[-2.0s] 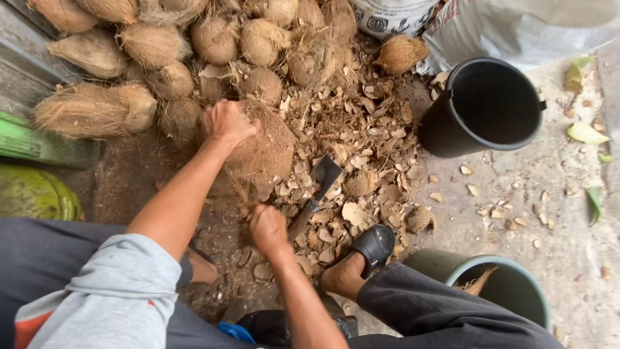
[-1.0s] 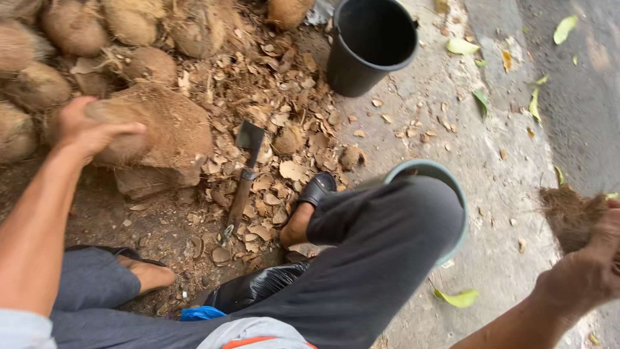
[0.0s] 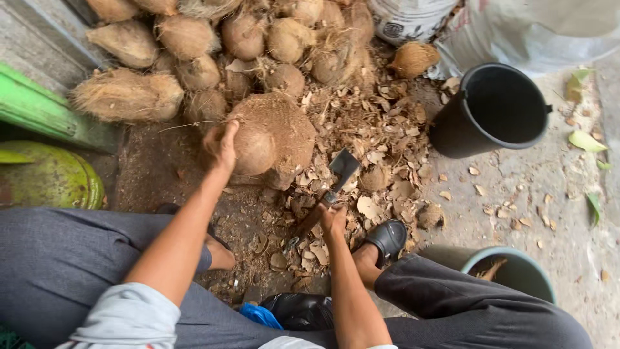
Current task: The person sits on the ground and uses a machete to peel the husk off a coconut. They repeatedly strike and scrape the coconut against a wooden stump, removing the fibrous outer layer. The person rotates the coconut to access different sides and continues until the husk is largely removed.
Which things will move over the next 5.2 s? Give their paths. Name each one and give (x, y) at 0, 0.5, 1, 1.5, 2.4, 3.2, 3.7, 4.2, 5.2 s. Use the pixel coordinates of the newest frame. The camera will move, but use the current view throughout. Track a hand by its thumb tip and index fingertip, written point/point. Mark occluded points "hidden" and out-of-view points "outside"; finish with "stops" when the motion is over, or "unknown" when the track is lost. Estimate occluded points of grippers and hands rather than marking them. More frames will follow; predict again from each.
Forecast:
wooden-handled machete: (328, 198) (329, 192) (344, 186) (298, 187) (302, 188) (303, 186) (288, 182) (287, 185) (288, 189)
left hand: (233, 120)/(222, 128) (238, 125)/(229, 128) (250, 123)/(210, 113) (245, 112)/(234, 121) (258, 117)/(253, 123) (266, 120)/(262, 128) (255, 124)/(238, 130) (258, 127)/(238, 131) (254, 122)/(237, 132)
right hand: (319, 201)/(332, 203) (314, 204)/(328, 206) (333, 193)/(343, 187) (290, 196)/(290, 200) (293, 186)/(295, 203) (296, 183)/(295, 195) (279, 193)/(277, 204) (277, 189)/(288, 204) (281, 196)/(289, 210)

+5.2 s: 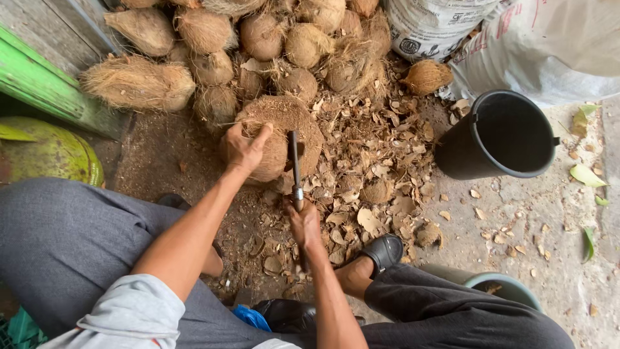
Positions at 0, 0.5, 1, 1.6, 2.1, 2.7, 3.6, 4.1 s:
round brown coconut: (260, 152) (239, 153) (249, 149) (262, 160) (263, 157) (264, 158) (267, 157) (263, 163)
wooden-handled machete: (297, 193) (286, 191) (295, 197) (337, 187) (328, 189) (310, 188) (317, 186) (304, 192)
left hand: (272, 123)/(251, 129) (237, 122)/(214, 132) (226, 117)/(224, 139) (262, 122)/(249, 142) (261, 126)/(239, 133) (261, 123)/(255, 132) (266, 127)/(241, 129) (273, 131)/(245, 129)
right hand: (289, 199)/(296, 214) (276, 197)/(281, 211) (284, 207)/(282, 216) (323, 190)/(321, 199) (306, 189)/(306, 206) (293, 192)/(299, 212) (297, 192)/(298, 203) (293, 202)/(298, 211)

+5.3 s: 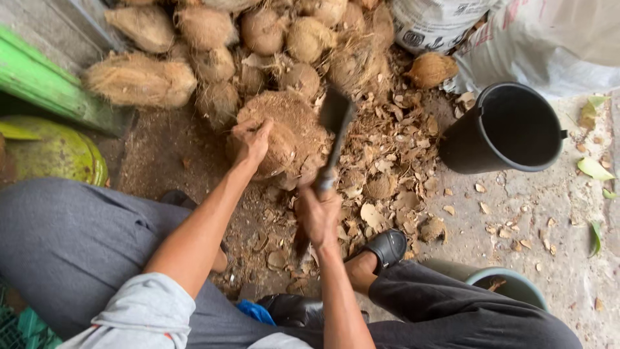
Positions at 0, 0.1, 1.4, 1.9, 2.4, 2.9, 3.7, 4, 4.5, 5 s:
wooden-handled machete: (325, 180) (342, 182) (327, 184) (350, 183) (300, 193) (300, 188) (342, 181) (304, 189) (310, 183) (306, 182)
left hand: (270, 125)/(255, 126) (271, 126)/(254, 128) (268, 126)/(252, 132) (263, 126)/(246, 137) (261, 126)/(247, 141) (254, 133)/(248, 133) (263, 125)/(257, 137) (260, 122)/(256, 133) (263, 123)/(258, 134) (261, 124)/(253, 135)
right hand: (303, 189)/(308, 203) (313, 186)/(313, 203) (307, 192)/(310, 210) (319, 182)/(317, 199) (289, 198)/(288, 202) (284, 202)/(287, 211) (311, 186)/(313, 204) (288, 197)/(294, 213) (295, 194)/(295, 205) (290, 193)/(290, 206)

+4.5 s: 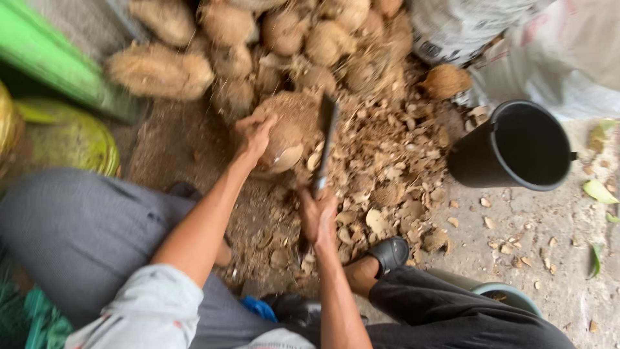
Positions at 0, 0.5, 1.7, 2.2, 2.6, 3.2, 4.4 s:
wooden-handled machete: (320, 182) (315, 180) (311, 182) (322, 181) (308, 197) (331, 183) (320, 183)
left hand: (276, 117)/(270, 129) (275, 119)/(265, 130) (280, 118)/(276, 121) (282, 116)/(273, 127) (279, 113)/(272, 111) (288, 118)/(279, 129) (279, 116)/(271, 122)
right hand: (304, 192)/(303, 203) (298, 190)/(298, 204) (296, 192)/(297, 206) (304, 184)/(305, 197) (296, 195)/(298, 206) (315, 185)/(316, 197) (305, 190)/(306, 201)

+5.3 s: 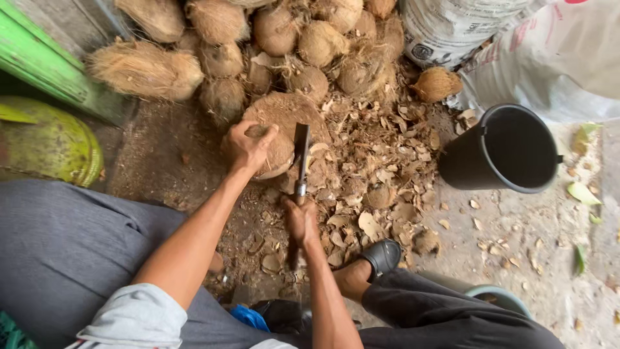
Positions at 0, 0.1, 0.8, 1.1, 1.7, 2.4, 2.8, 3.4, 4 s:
round brown coconut: (265, 151) (268, 149) (268, 142) (267, 142) (271, 139) (266, 143) (266, 134) (269, 139) (267, 140)
wooden-handled machete: (300, 188) (306, 188) (300, 191) (321, 186) (352, 175) (305, 182) (305, 178) (327, 173) (306, 184)
left hand: (276, 128)/(265, 134) (272, 126)/(258, 129) (281, 121)/(243, 115) (281, 126)/(260, 113) (273, 116)/(261, 116) (265, 108)/(260, 110) (265, 109)/(260, 112) (265, 118)/(260, 122) (269, 116)/(260, 122)
right hand: (290, 200)/(291, 212) (291, 202)/(293, 213) (282, 201)/(289, 213) (307, 188)/(310, 201) (324, 179)/(321, 198) (288, 188)/(284, 204) (294, 186)/(293, 194) (305, 180)/(305, 197) (292, 198)/(293, 208)

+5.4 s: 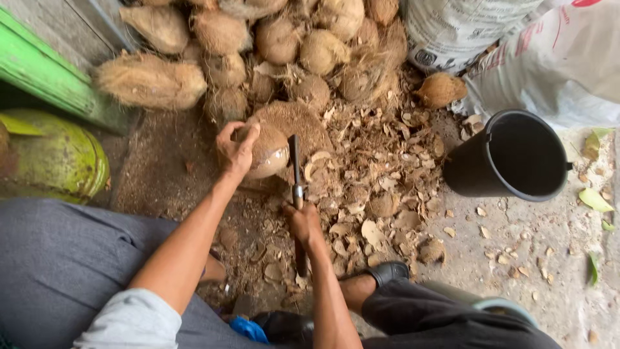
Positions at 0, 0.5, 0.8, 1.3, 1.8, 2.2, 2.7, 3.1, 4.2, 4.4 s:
wooden-handled machete: (297, 192) (299, 194) (325, 185) (313, 200) (303, 198) (302, 199) (297, 193) (297, 197) (317, 190) (307, 188)
left hand: (257, 132)/(247, 137) (260, 130)/(254, 132) (263, 126)/(259, 132) (265, 129)/(260, 132) (265, 127)/(261, 132) (262, 123)/(256, 129) (266, 129)/(255, 136) (263, 133)/(253, 139) (267, 134)/(257, 134) (267, 135)/(256, 134)
right hand: (289, 211)/(287, 221) (286, 210)/(292, 216) (304, 191)/(305, 213) (294, 192)/(296, 214) (288, 204)/(288, 215) (290, 205)/(291, 214) (286, 201)/(285, 217) (286, 212)/(284, 219) (299, 192)/(297, 205) (291, 195)/(291, 206)

